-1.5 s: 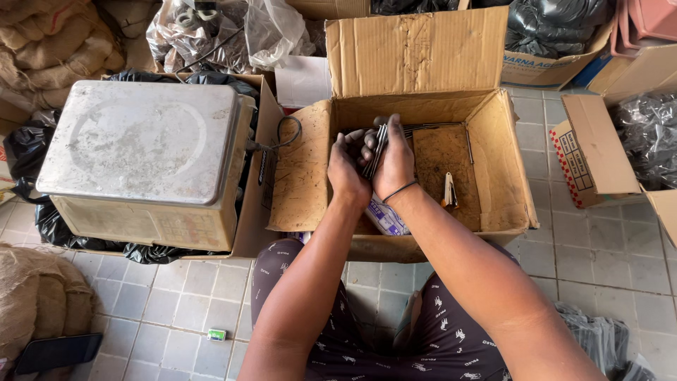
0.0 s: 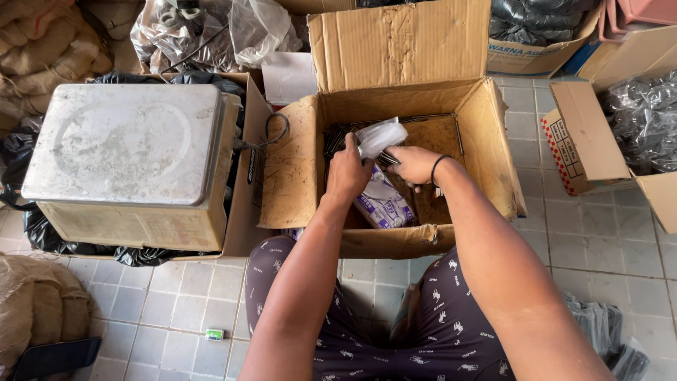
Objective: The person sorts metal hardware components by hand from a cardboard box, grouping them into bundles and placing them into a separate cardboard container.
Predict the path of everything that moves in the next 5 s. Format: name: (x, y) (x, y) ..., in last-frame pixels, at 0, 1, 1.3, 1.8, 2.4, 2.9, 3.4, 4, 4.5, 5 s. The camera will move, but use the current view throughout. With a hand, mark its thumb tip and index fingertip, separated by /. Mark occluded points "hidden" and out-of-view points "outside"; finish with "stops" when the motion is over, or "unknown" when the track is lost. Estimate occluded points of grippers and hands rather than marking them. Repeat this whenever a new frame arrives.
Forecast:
small clear plastic bag: (380, 137) (377, 124) (377, 127) (381, 122) (382, 137) (371, 153) (370, 154) (377, 179) (375, 173) (374, 173)
bundle of long metal nails: (388, 159) (388, 150) (380, 152) (396, 142) hidden hidden hidden (378, 179) stops
left hand: (372, 163)/(359, 145) (371, 157)/(360, 143) (369, 149)/(360, 139) (373, 148)/(365, 136) (382, 157)/(371, 152) (368, 169)/(360, 176) (356, 165)/(341, 156) (356, 186)/(345, 168) (360, 172)/(342, 154) (363, 173)/(345, 155)
right hand: (388, 174)/(383, 163) (375, 137)/(375, 129) (364, 137)/(368, 134) (385, 128)/(384, 124) (372, 146)/(373, 132) (379, 158)/(384, 156) (373, 158)/(387, 158) (386, 158)/(384, 143) (378, 152)/(375, 142) (373, 150)/(381, 152)

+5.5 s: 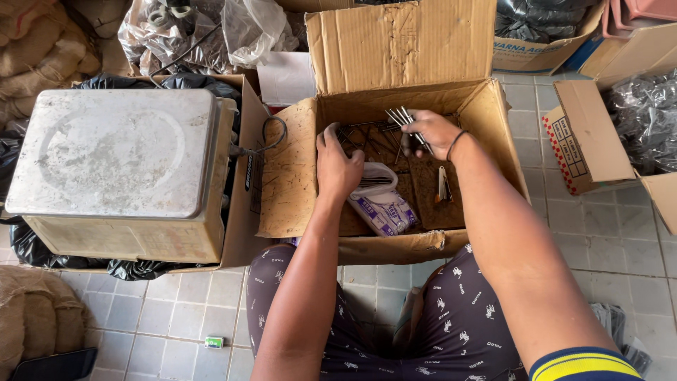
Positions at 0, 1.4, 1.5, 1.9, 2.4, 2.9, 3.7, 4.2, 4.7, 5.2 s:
bundle of long metal nails: (409, 128) (408, 106) (419, 110) hidden hidden hidden hidden hidden (444, 118) (362, 129)
left hand: (355, 158)/(336, 129) (329, 117)/(331, 114) (326, 115)/(336, 118) (348, 122)/(349, 129) (367, 132)/(361, 135) (366, 129)/(359, 130) (369, 135)/(362, 132) (371, 138)/(363, 135) (371, 131)/(364, 130) (324, 124)/(352, 123)
right hand: (397, 133)/(391, 125) (403, 86)/(395, 77) (408, 88)/(408, 88) (450, 134)/(462, 137) (460, 138)/(459, 146) (462, 134)/(463, 141) (464, 130)/(470, 129) (464, 139)/(465, 148) (444, 95)/(439, 104) (374, 100)/(358, 117)

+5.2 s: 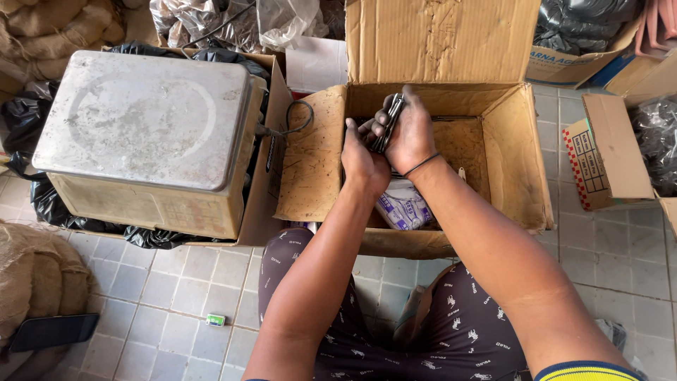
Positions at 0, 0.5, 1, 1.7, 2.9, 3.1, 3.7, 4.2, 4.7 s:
small clear plastic bag: (399, 183) (399, 183) (399, 183) (399, 183) (396, 173) (391, 167) (388, 165) (389, 163) (399, 163)
bundle of long metal nails: (388, 122) (396, 117) (409, 114) (401, 125) (394, 158) (388, 162) hidden hidden hidden
left hand: (350, 112)/(378, 114) (373, 114)/(390, 114) (411, 136)/(404, 141) (403, 150)/(409, 162) (370, 164)/(371, 168) (371, 163)/(372, 167) (381, 169)/(374, 166) (381, 164)/(371, 148) (384, 165)/(363, 142)
right hand: (404, 94)/(386, 109) (420, 84)/(394, 102) (407, 80)/(404, 91) (402, 123)/(401, 121) (388, 170)/(393, 166) (397, 176)/(398, 172) (395, 169)/(395, 168) (399, 165)/(398, 168) (398, 158)/(393, 155)

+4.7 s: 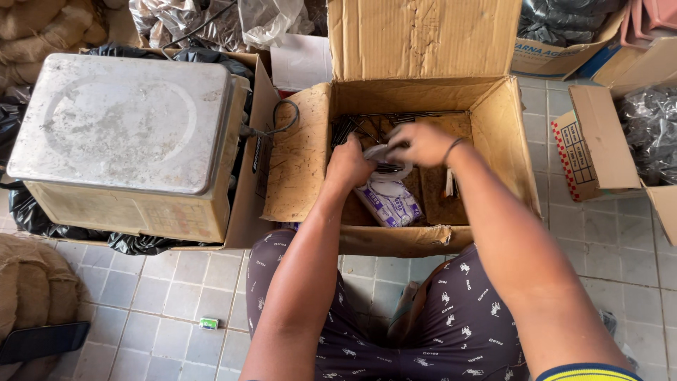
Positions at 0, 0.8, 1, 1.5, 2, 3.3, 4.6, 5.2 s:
bundle of long metal nails: hidden hidden hidden hidden hidden (414, 140) hidden (401, 101)
left hand: (373, 164)/(352, 141) (376, 163)/(358, 140) (374, 163)/(357, 139) (375, 162)/(359, 142) (372, 164)/(358, 142) (373, 166)/(360, 144) (374, 166)/(362, 147) (387, 127)/(361, 124)
right hand: (387, 157)/(383, 154) (459, 119)/(463, 126) (460, 121)/(464, 129) (432, 119)/(428, 115) (422, 123)/(418, 121) (399, 134)/(396, 139) (400, 124)/(406, 124) (389, 101)/(396, 105)

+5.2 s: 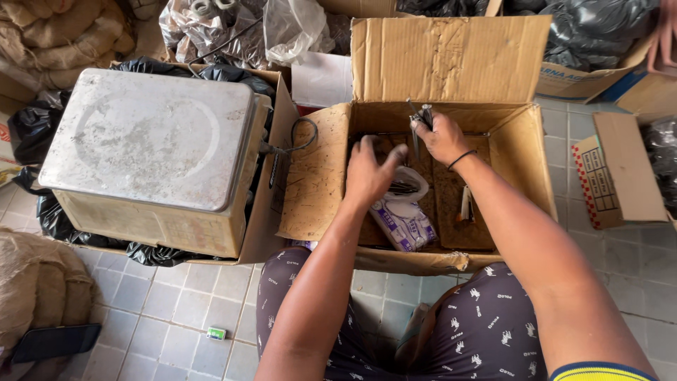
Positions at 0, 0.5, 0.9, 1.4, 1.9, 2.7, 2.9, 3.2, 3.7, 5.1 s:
bundle of long metal nails: (420, 123) (405, 144) (403, 139) (393, 148) (382, 160) (393, 165) (398, 166) (401, 157) (393, 146) (386, 149)
left hand: (406, 150)/(379, 144) (380, 140)/(385, 143) (387, 144)/(396, 135) (380, 133)/(393, 125) (381, 131)/(398, 133) (391, 142)/(382, 143) (401, 150)/(396, 149) (404, 147)/(395, 148) (377, 141)/(378, 153) (378, 139)/(391, 158)
right hand: (408, 122)/(414, 126) (392, 136)/(392, 141) (387, 145)/(385, 156) (386, 148)/(384, 152) (361, 179)/(368, 177) (387, 179)/(395, 160) (383, 176)/(394, 165) (384, 168)/(395, 159) (412, 124)/(397, 135) (371, 154)/(383, 159)

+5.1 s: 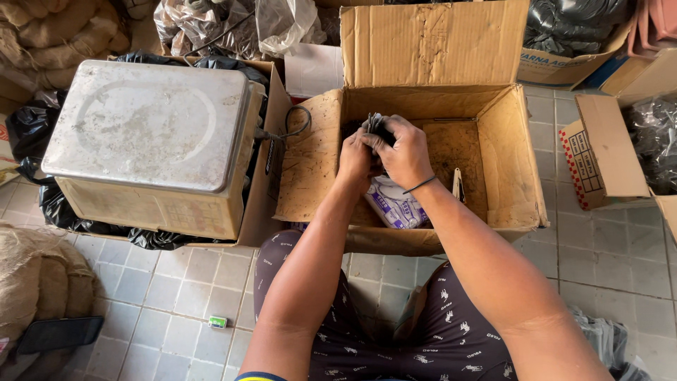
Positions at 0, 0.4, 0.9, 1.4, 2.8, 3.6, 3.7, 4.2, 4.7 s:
small clear plastic bag: (385, 182) (385, 182) (394, 172) (384, 164) (394, 163) (390, 158) (393, 163) (407, 177) (408, 181)
bundle of long metal nails: (377, 129) (391, 127) (396, 150) (387, 164) hidden hidden hidden hidden hidden
left hand: (369, 120)/(382, 138) (381, 124)/(393, 129) (377, 172)/(366, 164) (377, 163)/(367, 161) (376, 160)/(367, 148) (377, 164)/(371, 161) (384, 175)/(382, 166) (396, 195)/(397, 180) (399, 196)/(396, 185)
right hand: (362, 134)/(374, 138) (376, 133)/(383, 135) (379, 152)/(385, 153) (394, 165)/(392, 168) (415, 171)/(408, 171) (438, 126)/(436, 118) (439, 122)/(434, 116) (444, 119)/(439, 123) (399, 124)/(396, 110)

